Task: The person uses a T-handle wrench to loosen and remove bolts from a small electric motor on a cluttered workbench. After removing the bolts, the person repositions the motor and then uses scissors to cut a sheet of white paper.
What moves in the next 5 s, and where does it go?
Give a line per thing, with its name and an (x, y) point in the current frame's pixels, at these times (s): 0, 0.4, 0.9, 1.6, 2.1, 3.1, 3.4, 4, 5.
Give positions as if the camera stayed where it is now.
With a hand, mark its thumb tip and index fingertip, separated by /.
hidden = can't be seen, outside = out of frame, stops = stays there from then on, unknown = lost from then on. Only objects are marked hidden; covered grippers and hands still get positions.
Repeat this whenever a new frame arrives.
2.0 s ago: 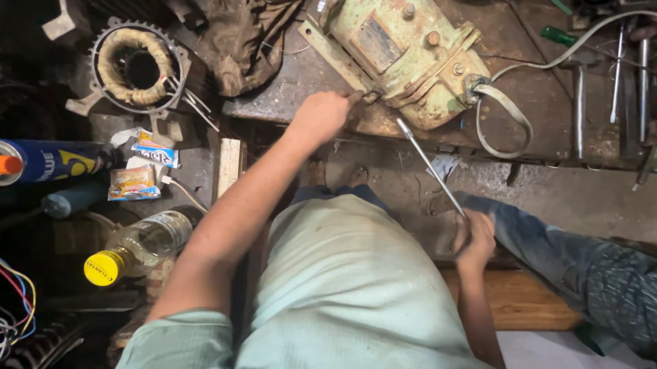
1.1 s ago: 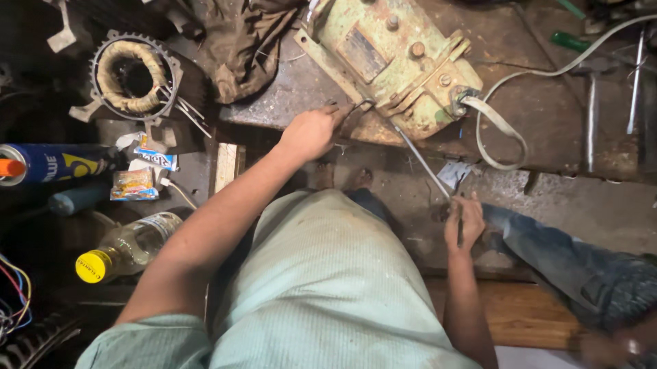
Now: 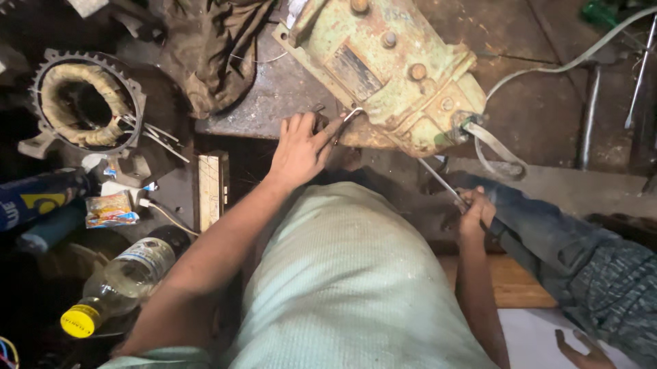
steel T-handle socket wrench: (430, 170) (430, 171) (439, 180) (443, 204) (459, 191) (459, 179) (440, 176) (445, 177) (463, 189)
offset ring spanner: (328, 131) (325, 129) (332, 143) (315, 149) (347, 143) (339, 144) (349, 146) (343, 141) (349, 138)
left hand: (330, 145)/(342, 117) (327, 144)/(339, 113) (334, 155)/(343, 127) (312, 165)/(315, 138) (329, 165)/(354, 129) (335, 163)/(353, 130) (373, 145)/(383, 116) (367, 136)/(379, 116) (368, 135)/(383, 114)
right hand: (481, 182)/(460, 193) (469, 187)/(459, 199) (479, 191)/(466, 206) (484, 244)/(482, 235) (499, 239)/(504, 231) (509, 224)/(512, 216) (477, 222)/(481, 214) (517, 225)/(518, 217) (494, 262)/(531, 237)

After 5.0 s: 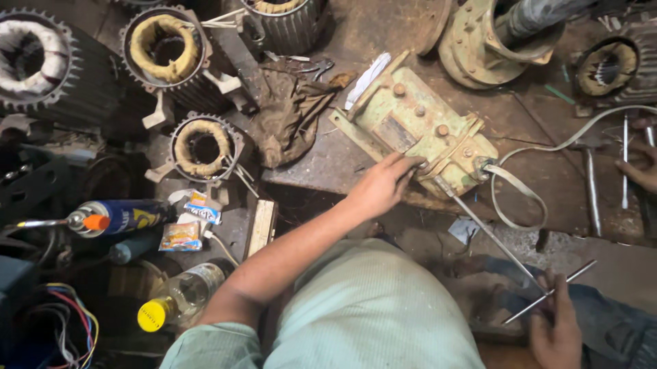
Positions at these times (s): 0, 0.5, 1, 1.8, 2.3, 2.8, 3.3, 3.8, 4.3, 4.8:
steel T-handle socket wrench: (491, 236) (478, 228) (484, 233) (483, 227) (461, 215) (486, 230) (487, 225) (472, 217) (493, 230) (465, 222)
right hand: (531, 306)/(562, 279) (542, 271)/(529, 277) (533, 305)/(557, 272) (533, 306)/(553, 274) (533, 261)/(516, 257) (539, 295)/(557, 273) (542, 298)/(568, 270) (552, 260)/(525, 261) (549, 296)/(569, 267) (524, 273)/(508, 273)

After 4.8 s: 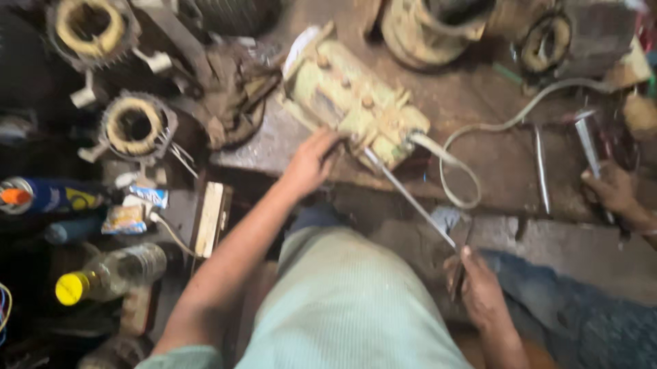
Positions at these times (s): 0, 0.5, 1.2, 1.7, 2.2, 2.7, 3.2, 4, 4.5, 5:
steel T-handle socket wrench: (414, 202) (426, 198) (423, 201) (428, 196) (420, 198) (426, 203) (425, 195) (417, 198) (419, 194) (423, 198)
left hand: (339, 147)/(347, 133) (338, 149)/(347, 134) (340, 150)/(347, 134) (339, 150)/(346, 135) (338, 150)/(346, 134) (339, 148)/(346, 134) (338, 150)/(345, 135) (339, 149)/(346, 133) (342, 149)/(345, 131) (322, 170)/(313, 163)
right hand: (467, 250)/(455, 252) (498, 249)/(493, 246) (475, 262)/(481, 242) (490, 263)/(499, 234) (484, 233)/(465, 241) (479, 267)/(496, 232) (496, 254)/(497, 242) (455, 237)/(463, 238) (471, 224)/(468, 226) (504, 237)/(475, 234)

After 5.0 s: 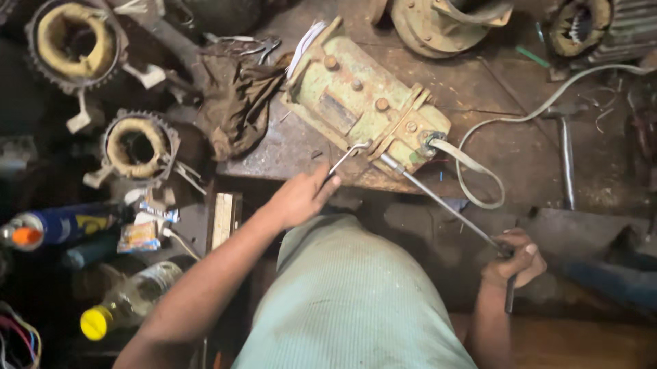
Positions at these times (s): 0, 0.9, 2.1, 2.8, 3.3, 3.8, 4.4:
steel T-handle socket wrench: (442, 203) (448, 203) (435, 206) (430, 218) (430, 227) (433, 230) (437, 198)
left hand: (336, 182)/(326, 172) (325, 161)/(321, 160) (318, 178)/(323, 162) (329, 183)/(325, 177) (330, 182)/(323, 179) (332, 183)/(323, 182) (331, 168)/(325, 164)
right hand: (531, 247)/(498, 240) (518, 237)/(505, 236) (495, 241)/(485, 240) (506, 245)/(485, 249) (507, 261)/(489, 262) (508, 255)/(489, 259) (489, 229)/(489, 227)

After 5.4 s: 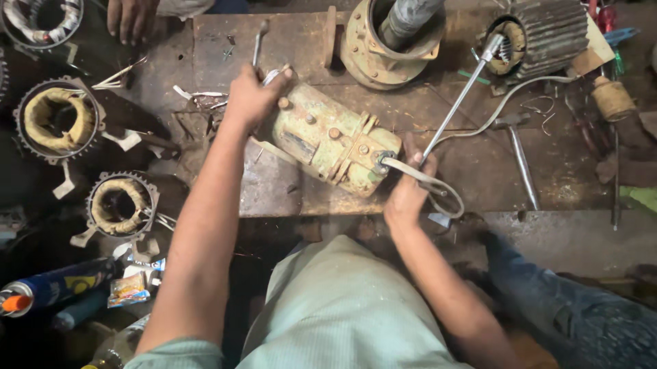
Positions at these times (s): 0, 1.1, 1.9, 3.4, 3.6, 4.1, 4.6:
steel T-handle socket wrench: (455, 108) (478, 88) (485, 123) (483, 179) (438, 193) (405, 165) (455, 300)
offset ring spanner: (256, 59) (231, 104) (225, 84) (232, 173) (227, 221) (249, 142) (266, 130)
pale green electric motor with cord: (326, 137) (326, 138) (312, 143) (326, 166) (320, 192) (328, 149) (329, 144)
left hand: (291, 75)/(263, 83) (271, 111)/(243, 110) (262, 100)/(237, 103) (271, 183)/(247, 174) (266, 217)/(245, 206) (283, 148)/(254, 124) (273, 150)/(266, 132)
right hand: (419, 156)/(416, 146) (424, 157)/(425, 146) (468, 150)/(454, 141) (471, 243)/(447, 233) (427, 249)/(413, 247) (401, 207)/(390, 209) (500, 354)/(500, 345)

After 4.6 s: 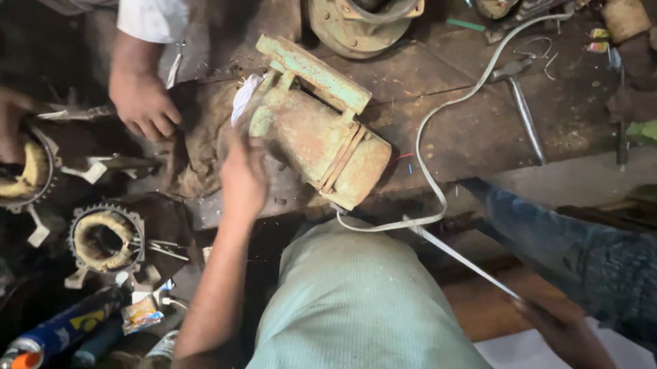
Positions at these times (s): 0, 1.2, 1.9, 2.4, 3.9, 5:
steel T-handle socket wrench: (467, 262) (419, 171) (404, 161) (423, 167) (416, 153) (422, 161)
offset ring spanner: (244, 128) (293, 129) (295, 140) (299, 155) (303, 154) (299, 136)
left hand: (257, 149)/(245, 129) (318, 126)/(321, 118) (330, 122)/(330, 110) (378, 152)/(337, 110) (387, 139)/(341, 115) (367, 119)/(339, 103)
right hand: (517, 309)/(515, 299) (460, 207)/(462, 194) (455, 187)/(452, 180) (476, 223)/(509, 186) (466, 208)/(473, 183) (480, 187)/(477, 179)

